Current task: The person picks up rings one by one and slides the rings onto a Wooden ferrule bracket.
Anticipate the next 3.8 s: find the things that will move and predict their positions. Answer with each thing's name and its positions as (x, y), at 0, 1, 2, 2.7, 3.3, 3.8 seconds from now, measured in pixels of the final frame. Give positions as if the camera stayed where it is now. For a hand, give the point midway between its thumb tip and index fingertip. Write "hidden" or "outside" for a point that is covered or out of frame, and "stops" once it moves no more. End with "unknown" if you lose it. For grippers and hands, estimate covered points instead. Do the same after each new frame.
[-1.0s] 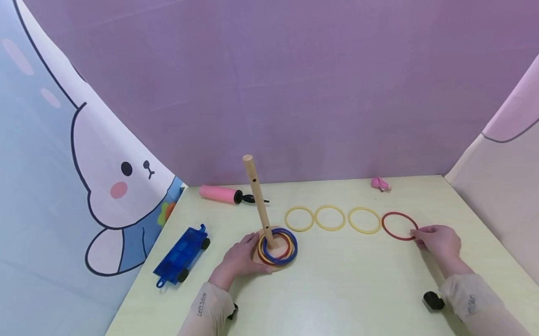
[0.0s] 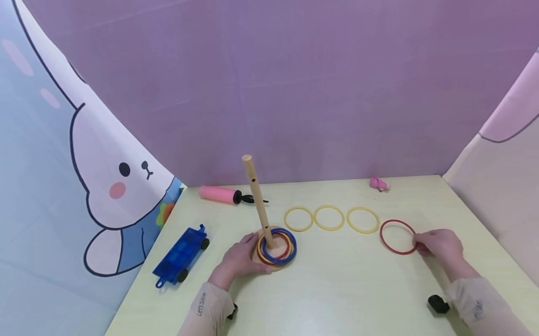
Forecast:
red ring: (398, 237) (353, 243) (303, 242) (275, 213) (257, 175) (265, 175)
right hand: (415, 243) (366, 240) (317, 235) (292, 205) (276, 168) (281, 169)

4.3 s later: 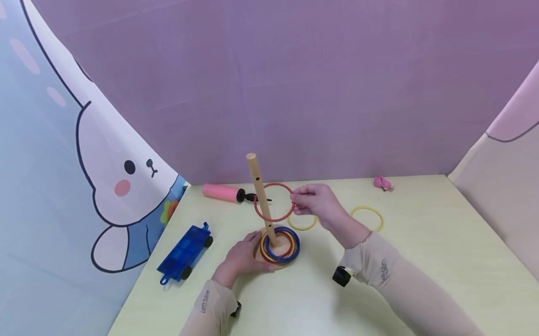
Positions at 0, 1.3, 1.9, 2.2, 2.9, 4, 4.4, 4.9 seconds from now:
red ring: (275, 202) (279, 245) stops
yellow ring: (366, 219) (366, 219) (366, 219) (367, 219) (368, 229) (343, 237) (331, 235) (316, 231)
right hand: (290, 197) (340, 225) (378, 222) (381, 225) (384, 232) (355, 231) (344, 227) (330, 223)

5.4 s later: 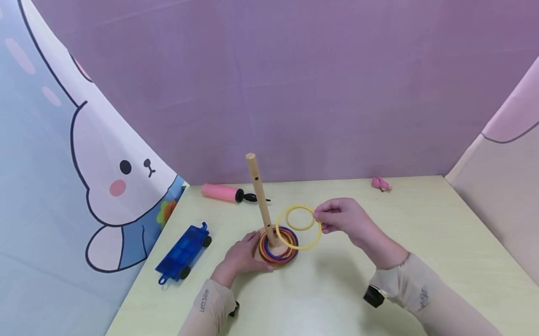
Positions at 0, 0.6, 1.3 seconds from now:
yellow ring: (299, 228) (276, 206) (257, 175)
right hand: (313, 217) (293, 196) (277, 166)

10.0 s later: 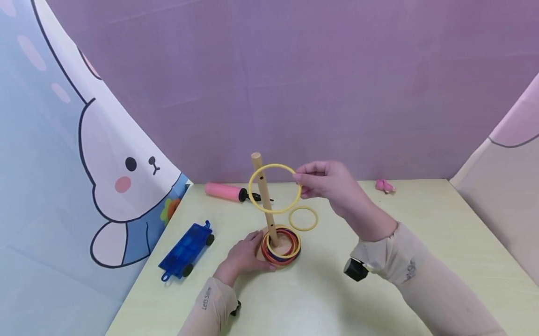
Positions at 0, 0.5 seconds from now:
yellow ring: (275, 189) (265, 168)
right hand: (293, 178) (284, 160)

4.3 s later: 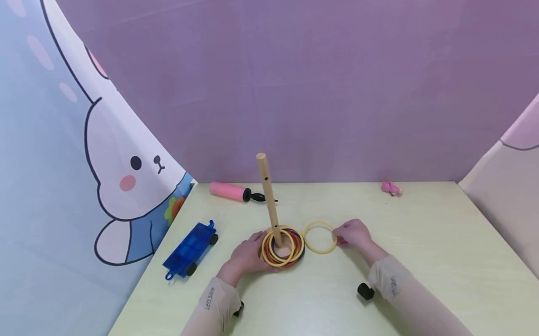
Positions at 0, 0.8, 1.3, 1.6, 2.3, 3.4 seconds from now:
yellow ring: (320, 237) (330, 244) (322, 245) (310, 243) (283, 205) (273, 168)
right hand: (334, 235) (344, 240) (337, 238) (327, 235) (302, 196) (292, 165)

